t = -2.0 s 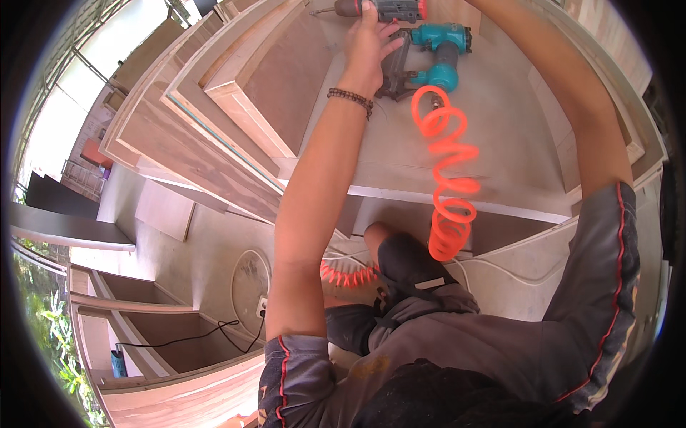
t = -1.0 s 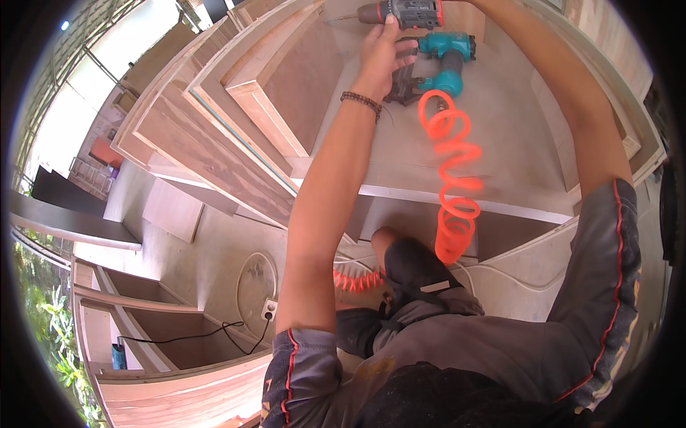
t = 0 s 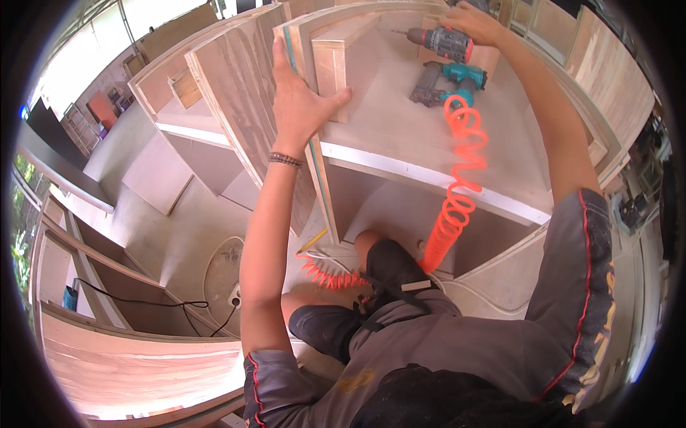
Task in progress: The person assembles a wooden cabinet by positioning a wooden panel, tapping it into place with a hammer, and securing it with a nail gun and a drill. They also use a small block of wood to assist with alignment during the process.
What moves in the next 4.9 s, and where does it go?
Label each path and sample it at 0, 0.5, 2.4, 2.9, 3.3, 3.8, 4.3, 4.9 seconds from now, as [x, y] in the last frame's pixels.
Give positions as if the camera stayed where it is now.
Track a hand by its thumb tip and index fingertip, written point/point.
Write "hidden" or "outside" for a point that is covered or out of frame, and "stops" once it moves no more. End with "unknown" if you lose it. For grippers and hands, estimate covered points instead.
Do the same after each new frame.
hammer with red and black handle: hidden hidden [363, 297] [361, 271] [357, 243] [387, 178] [380, 160] [364, 155]
left hand: [353, 90]/[277, 44] [347, 77]/[325, 11] unknown
right hand: [456, 37]/[443, 29] [464, 36]/[451, 27] [398, 298]/[402, 290] [368, 303]/[370, 301] [392, 266]/[390, 247] [439, 197]/[438, 166] [430, 168]/[423, 144] [415, 151]/[396, 133]

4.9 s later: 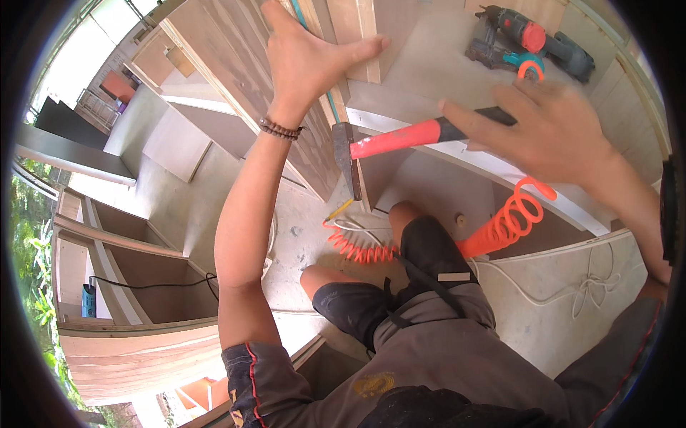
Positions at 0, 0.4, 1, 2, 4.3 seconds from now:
hammer with red and black handle: [407, 137] [420, 91] [430, 100] [434, 93] [419, 336]
left hand: [384, 43]/[296, 17] [383, 44]/[299, 17] [382, 39]/[298, 19] [382, 35]/[296, 18] [368, 30]/outside
right hand: [479, 135]/[456, 108] [484, 113]/[466, 77] [485, 116]/[476, 82] [484, 111]/[476, 78] [457, 271]/[454, 265]

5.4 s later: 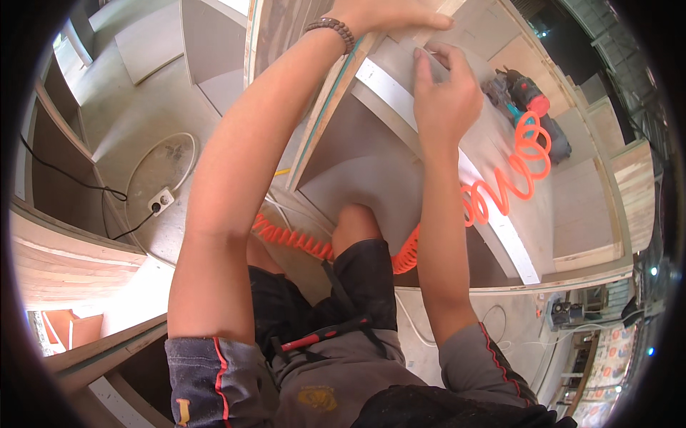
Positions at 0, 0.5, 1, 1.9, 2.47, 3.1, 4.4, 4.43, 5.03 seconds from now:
hammer with red and black handle: [317, 336] [317, 336] [317, 336] [317, 336] [317, 336] [317, 336] [326, 316] [332, 307] [454, 104]
small thin wooden strip: [431, 56] hidden hidden [426, 45] hidden hidden hidden hidden [384, 280]
right hand: [420, 56]/[427, 52] [417, 57]/[423, 53] [414, 55]/[421, 52] [399, 49]/[426, 41] [411, 52]/[424, 55] [414, 57]/[428, 53] [356, 322]/[364, 305] [364, 316]/[373, 298] [505, 143]/[493, 103]

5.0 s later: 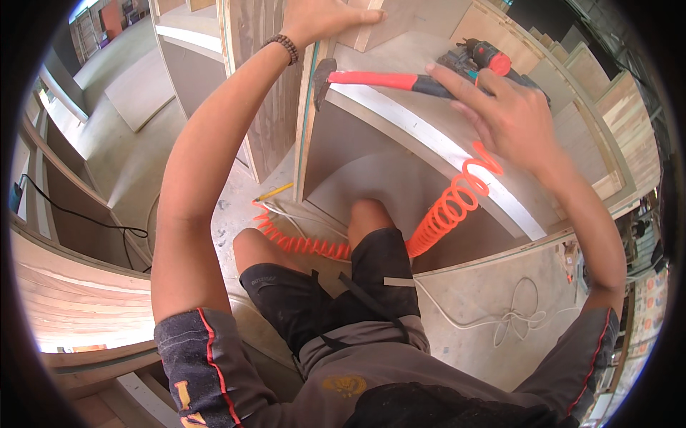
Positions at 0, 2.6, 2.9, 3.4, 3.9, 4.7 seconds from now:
hammer with red and black handle: [391, 81] [447, 100] [426, 87] [405, 132] [366, 163] [438, 78]
right hand: [462, 104]/[432, 70] [437, 165]/[422, 135] [412, 140]/[399, 118] [392, 198]/[397, 168] [381, 236]/[366, 198] [423, 137]/[425, 99]

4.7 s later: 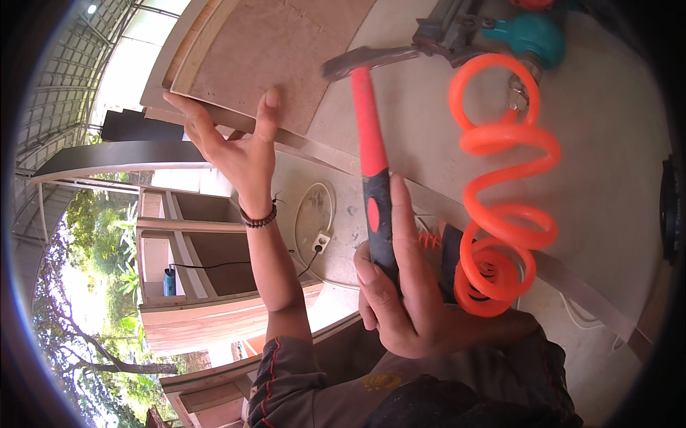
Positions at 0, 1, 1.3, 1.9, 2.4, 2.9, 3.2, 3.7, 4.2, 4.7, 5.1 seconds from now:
hammer with red and black handle: [372, 155] [373, 279] [424, 317] [440, 331] stops
small thin wooden strip: [464, 271] [464, 271] [464, 271] [477, 273] [361, 290] [322, 129] hidden hidden hidden hidden [455, 276]
left hand: [280, 93]/[169, 93] [283, 98]/[168, 96] [285, 93]/[175, 88] [280, 89]/[164, 87] [274, 86]/[156, 109] [280, 84]/[163, 100] [278, 82]/[159, 108] [281, 81]/[160, 103] [280, 83]/[161, 103] [280, 83]/[166, 100] [283, 82]/[167, 96]
right hand: [370, 267]/[390, 177] [415, 323]/[405, 278] [448, 330]/[446, 317] [474, 279]/[471, 273] [389, 287]/[379, 265] [319, 140]/[319, 126] [324, 122]/[312, 115] [323, 119]/[305, 118] [318, 117]/[314, 118] [327, 173]/[314, 173] [458, 275]/[456, 268]

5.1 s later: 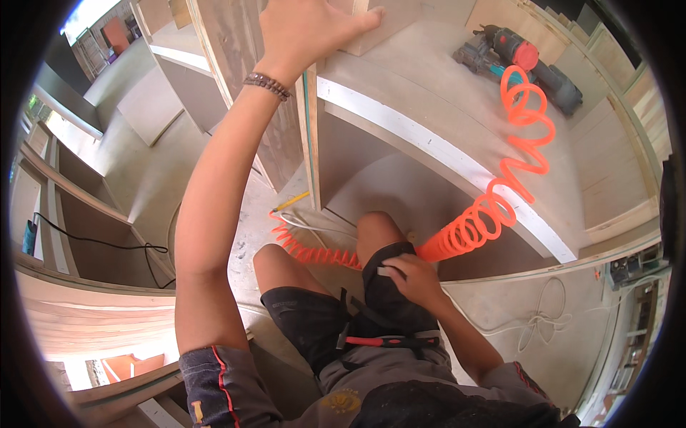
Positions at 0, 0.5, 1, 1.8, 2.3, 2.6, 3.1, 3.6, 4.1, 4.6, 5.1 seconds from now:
hammer with red and black handle: [375, 341] [375, 341] [375, 341] [375, 341] [375, 341] [375, 341] [375, 341] [375, 341] [371, 312] [315, 266] [309, 273]
small thin wooden strip: [386, 272] [396, 286] [385, 271] stops
left hand: [367, 13]/outside [367, 11]/outside [365, 10]/outside [351, 17]/outside [355, 19]/outside [357, 15]/outside [357, 27]/outside [363, 31]/outside [298, 83]/[187, 42] unknown
right hand: [389, 270]/[387, 263] [397, 286]/[396, 278] [372, 223]/[375, 226] [384, 225]/[387, 229] [397, 241]/[399, 241] [400, 246]/[403, 245] [389, 233]/[394, 229] [354, 262]/[356, 252] [378, 312]/[369, 298] [319, 278]/[318, 276] [319, 284]/[317, 282]

